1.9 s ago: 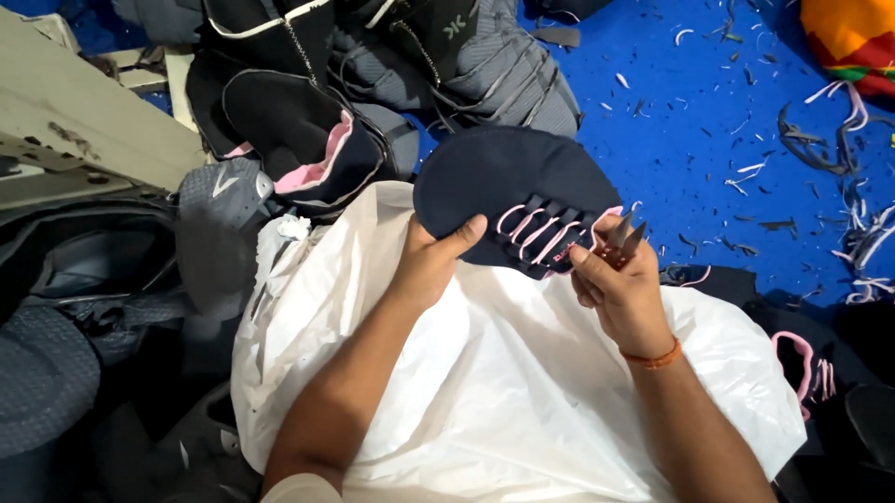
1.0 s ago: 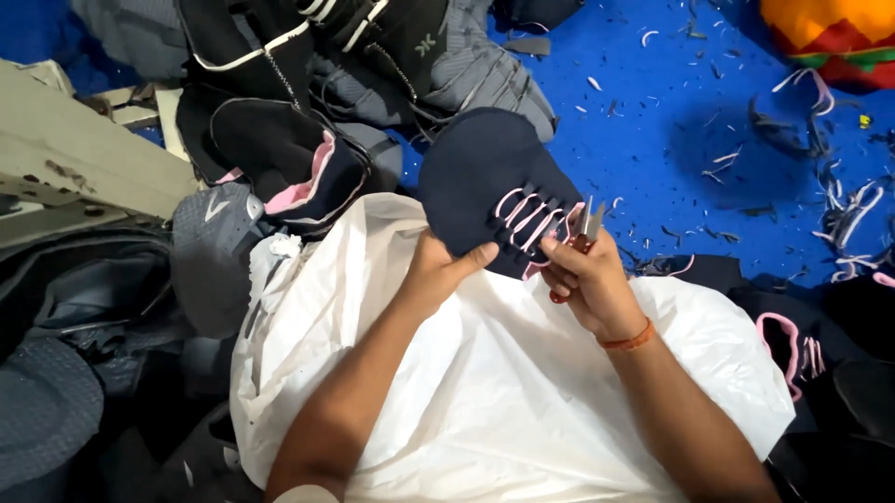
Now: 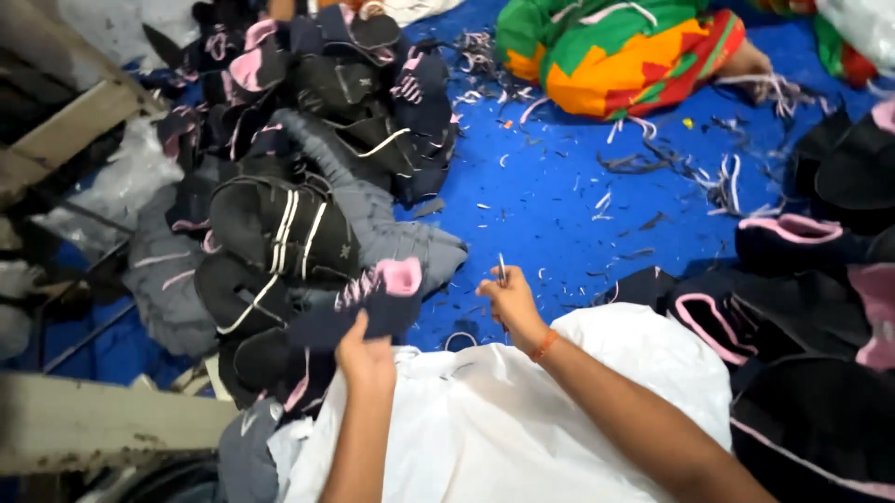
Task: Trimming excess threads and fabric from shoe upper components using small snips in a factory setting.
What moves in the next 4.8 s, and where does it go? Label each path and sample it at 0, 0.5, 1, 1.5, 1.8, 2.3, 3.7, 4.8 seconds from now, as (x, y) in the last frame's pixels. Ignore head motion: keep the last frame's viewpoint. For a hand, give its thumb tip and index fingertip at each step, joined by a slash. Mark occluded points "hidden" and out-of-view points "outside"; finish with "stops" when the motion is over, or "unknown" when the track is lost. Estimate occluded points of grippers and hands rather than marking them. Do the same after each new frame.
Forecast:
small red-handled thread snips: (501, 275) (514, 294) (518, 264) (507, 233) (502, 217) (517, 195) (526, 202) (472, 232)
navy shoe upper with pink laces and Sports label: hidden hidden hidden hidden hidden hidden (523, 226) (386, 237)
nested stack of dark pink-lined shoe uppers: (422, 173) (422, 173) (422, 173) (422, 173) (422, 173) (449, 93) (524, 233) (457, 275)
left hand: (365, 313)/(361, 300) (673, 360)/(672, 346) (405, 222)/(391, 197) (338, 192)/(342, 161) (414, 163)/(410, 148) (458, 102)/(459, 84) (499, 237)/(503, 240) (385, 258)/(375, 238)
right hand: (482, 285)/(491, 274) (500, 288)/(504, 275) (505, 263)/(501, 258) (494, 237)/(491, 234) (491, 219)/(485, 216) (504, 200)/(498, 198) (510, 209)/(507, 208) (455, 238)/(456, 245)

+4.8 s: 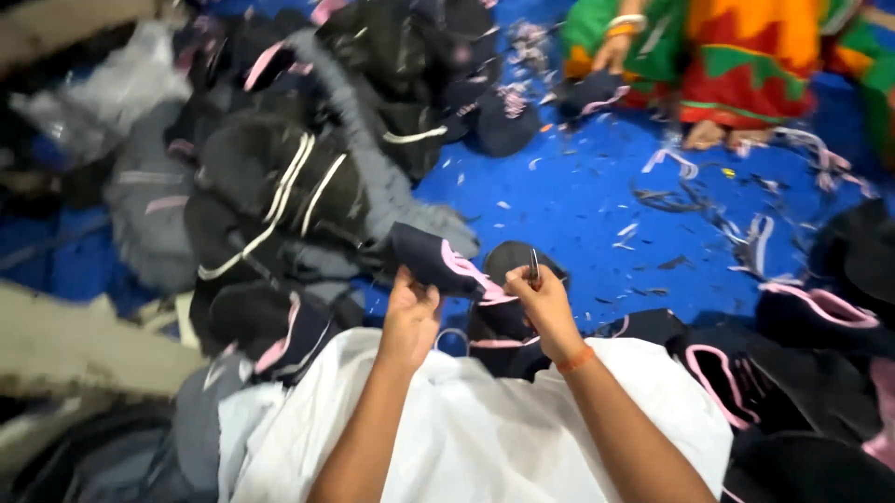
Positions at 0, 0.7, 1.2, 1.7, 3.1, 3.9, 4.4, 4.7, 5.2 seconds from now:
small red-handled thread snips: (534, 272) (545, 286) (553, 293) (541, 307) (544, 290) (552, 292) hidden hidden hidden
navy shoe upper with pink laces and Sports label: (441, 265) (462, 302) (469, 311) (463, 315) (468, 305) (471, 305) (470, 300) stops
left hand: (439, 290)/(430, 265) (360, 323)/(408, 291) (422, 344)/(434, 312) (419, 320)/(400, 287) (415, 330)/(413, 309) (427, 335)/(416, 288) (424, 316)/(420, 297) (426, 312)/(419, 293) (414, 305)/(386, 284)
right hand: (515, 276)/(513, 282) (510, 294)/(507, 272) (519, 316)/(516, 279) (506, 333)/(498, 302) (511, 306)/(506, 274) (519, 303)/(521, 270) (521, 330)/(504, 297) (519, 327)/(507, 293) (525, 322)/(514, 300)

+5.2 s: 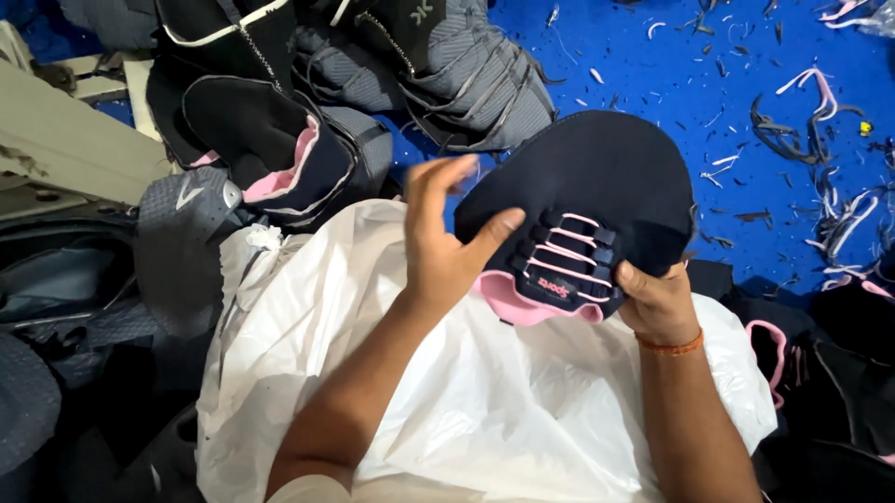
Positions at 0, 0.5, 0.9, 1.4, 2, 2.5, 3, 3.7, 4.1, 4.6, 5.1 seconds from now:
small red-handled thread snips: hidden hidden (618, 224) (552, 237) (549, 236) (542, 240) (541, 242) (540, 240) (545, 241) (539, 241) (549, 238)
navy shoe upper with pink laces and Sports label: (580, 217) (569, 180) (505, 153) (533, 143) (538, 160) (535, 159) (535, 160) (537, 162) (541, 155) (539, 154) (541, 163)
left hand: (513, 213)/(482, 169) (531, 249)/(502, 179) (506, 226)/(478, 167) (522, 226)/(507, 175) (523, 233)/(513, 180) (519, 230)/(512, 181) (518, 228)/(503, 172) stops
right hand: (619, 268)/(612, 235) (586, 234)/(595, 204) (616, 225)/(610, 215) (533, 251)/(564, 229) (542, 248)/(562, 239) (531, 252)/(567, 232) (530, 252)/(563, 234) (529, 255)/(562, 235) (541, 250)/(563, 241) (530, 257)/(566, 237) (540, 249)/(570, 236)

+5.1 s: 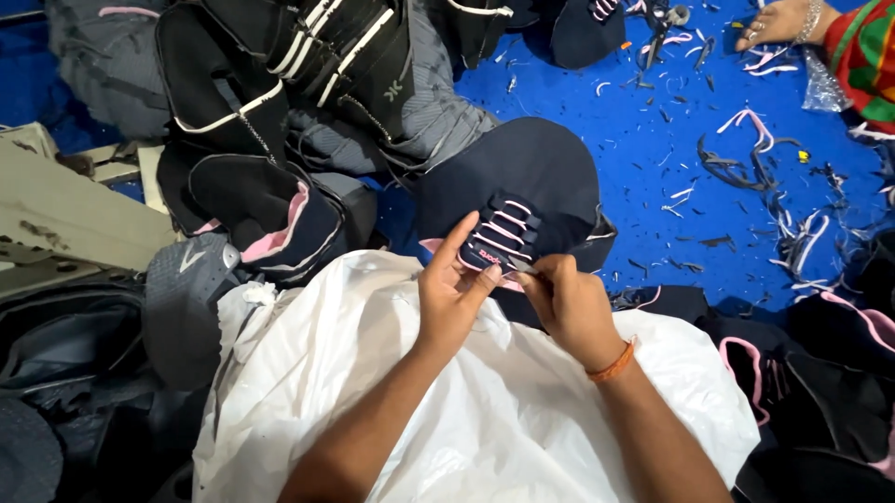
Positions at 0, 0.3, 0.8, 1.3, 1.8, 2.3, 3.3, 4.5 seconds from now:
small red-handled thread snips: (526, 270) (523, 272) (529, 270) (525, 270) (524, 268) (519, 271) (529, 311) (530, 363)
navy shoe upper with pink laces and Sports label: (510, 204) (510, 201) (506, 200) (539, 208) (540, 220) (534, 212) (541, 248) (539, 314)
left hand: (499, 267)/(478, 214) (498, 266)/(477, 213) (480, 251)/(468, 207) (492, 265)/(490, 220) (491, 258)/(472, 208) (487, 259)/(461, 209) (487, 279)/(478, 240) (487, 342)/(493, 296)
right hand: (519, 281)/(544, 266) (513, 287)/(545, 266) (520, 284)/(548, 268) (516, 286)/(541, 264) (515, 290)/(532, 263) (515, 283)/(524, 273) (518, 333)/(552, 311) (525, 380)/(547, 366)

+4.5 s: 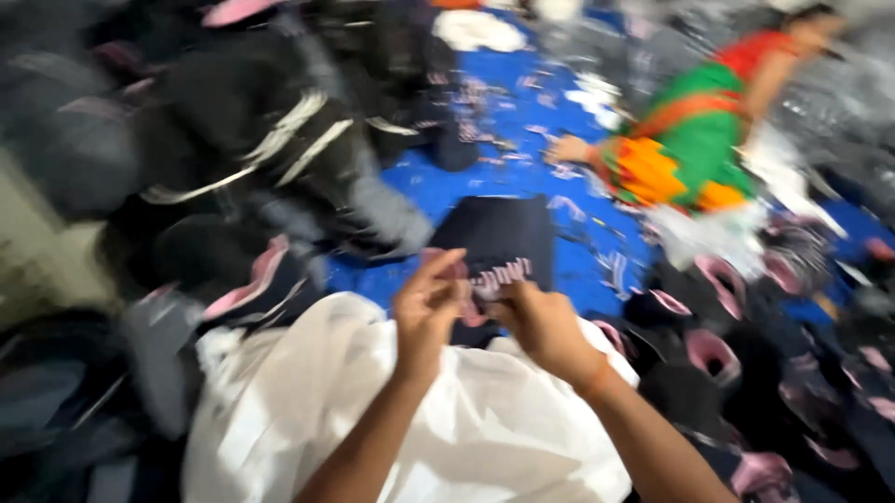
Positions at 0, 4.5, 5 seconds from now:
navy shoe upper with pink laces and Sports label: (492, 254) hidden (404, 274)
right hand: (491, 311)/(503, 295) outside unknown

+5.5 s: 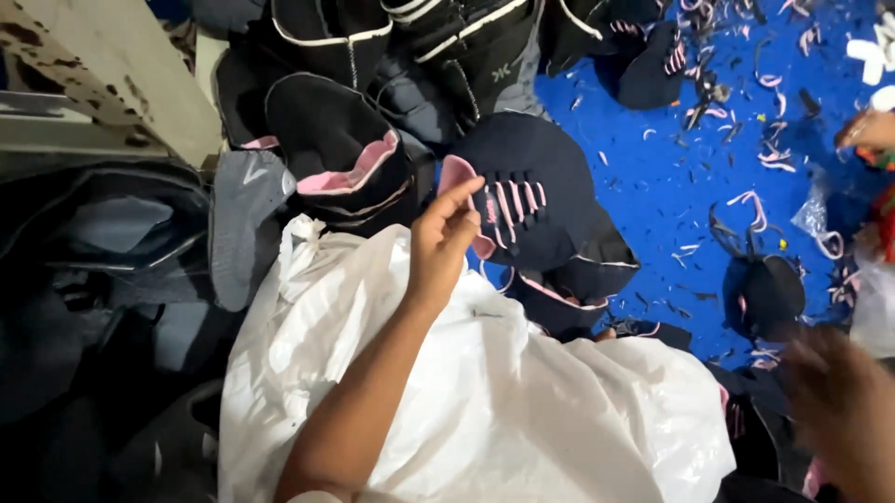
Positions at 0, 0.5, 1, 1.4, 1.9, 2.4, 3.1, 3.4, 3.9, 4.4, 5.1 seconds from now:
small red-handled thread snips: hidden (630, 280) (630, 285) (614, 289) (602, 293) (588, 301) (668, 275) (678, 273) (673, 291) (633, 292) (630, 290)
navy shoe upper with pink laces and Sports label: (517, 193) (573, 215) (586, 220) (550, 248) (543, 247) (531, 343) (574, 269) (584, 262) (568, 225) stops
left hand: (476, 215)/(478, 183) (536, 250)/(537, 208) (530, 224)/(510, 164) (491, 192)/(487, 193) (528, 206)/(524, 183) (539, 258)/(533, 259) (540, 259)/(544, 232) (556, 279)/(562, 260) (544, 254)/(548, 239) (540, 255)/(541, 244) (543, 258)/(542, 249)

